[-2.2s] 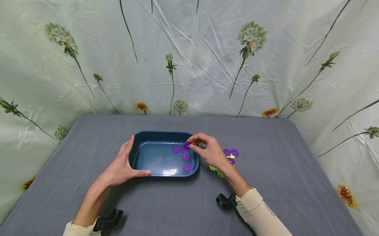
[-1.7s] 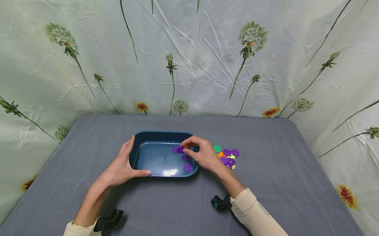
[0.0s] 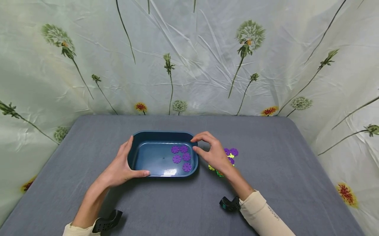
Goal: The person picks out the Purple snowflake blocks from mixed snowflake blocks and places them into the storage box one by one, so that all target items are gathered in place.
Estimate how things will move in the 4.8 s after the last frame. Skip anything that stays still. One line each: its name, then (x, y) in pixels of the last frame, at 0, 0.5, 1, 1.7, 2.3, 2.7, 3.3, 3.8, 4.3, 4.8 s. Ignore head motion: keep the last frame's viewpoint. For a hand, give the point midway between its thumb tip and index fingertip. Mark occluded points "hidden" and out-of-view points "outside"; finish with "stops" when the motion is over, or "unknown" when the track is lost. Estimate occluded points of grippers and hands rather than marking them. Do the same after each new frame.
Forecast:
purple snowflake block: (222, 160) (222, 160) (222, 160) (222, 160) (223, 160) (222, 159) (219, 155) (213, 151) (204, 147) (195, 148)
right hand: (191, 146) (198, 147) (205, 147) (217, 150) (220, 158) (220, 159) (217, 155) (212, 151) (205, 146) (195, 148)

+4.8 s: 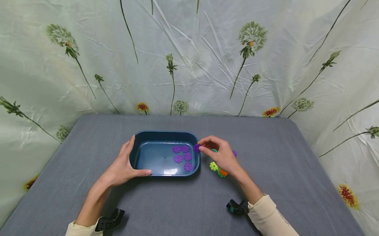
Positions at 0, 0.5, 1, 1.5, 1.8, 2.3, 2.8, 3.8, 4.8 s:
purple snowflake block: (197, 148) (188, 150) (181, 156) (179, 164) (177, 167) (179, 170) stops
right hand: (197, 148) (188, 150) (181, 156) (178, 162) (177, 164) (180, 158) (190, 153) (206, 151) (223, 151)

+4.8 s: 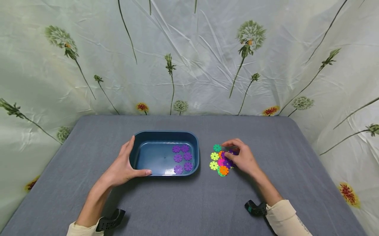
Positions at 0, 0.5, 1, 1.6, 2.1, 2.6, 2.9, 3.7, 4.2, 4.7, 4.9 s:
purple snowflake block: (232, 154) (232, 154) (234, 155) (235, 152) (228, 149) (218, 150) (212, 151) (198, 147) (190, 146) (184, 145) (182, 145)
right hand: (222, 151) (224, 153) (228, 152) (231, 151) (224, 150) (216, 149) (211, 149) (197, 147) (190, 146) (184, 145) (181, 145)

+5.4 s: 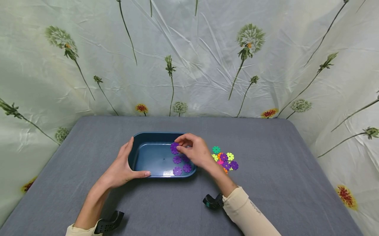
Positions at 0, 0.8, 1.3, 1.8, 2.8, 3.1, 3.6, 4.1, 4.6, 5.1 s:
purple snowflake block: (175, 147) (168, 147) (165, 150) (164, 155) stops
right hand: (174, 147) (167, 147) (163, 150) (164, 149) (168, 145) (175, 144) (186, 143) (196, 144) (205, 146) (214, 147)

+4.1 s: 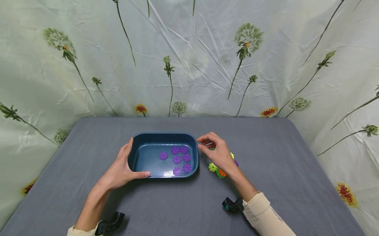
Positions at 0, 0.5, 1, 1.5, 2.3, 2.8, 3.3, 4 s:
purple snowflake block: (223, 156) (223, 156) (223, 156) (223, 156) (224, 155) (218, 153) (208, 149) (198, 143)
right hand: (196, 144) (204, 145) (214, 147) (221, 153) (222, 155) (218, 153) (209, 149) (199, 143)

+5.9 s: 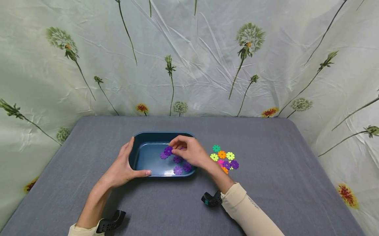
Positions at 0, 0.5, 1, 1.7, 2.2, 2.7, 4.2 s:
purple snowflake block: (168, 151) (166, 155) (164, 161) (164, 164) stops
right hand: (168, 150) (165, 154) (163, 160) (165, 156) (169, 153) (175, 150) (209, 148)

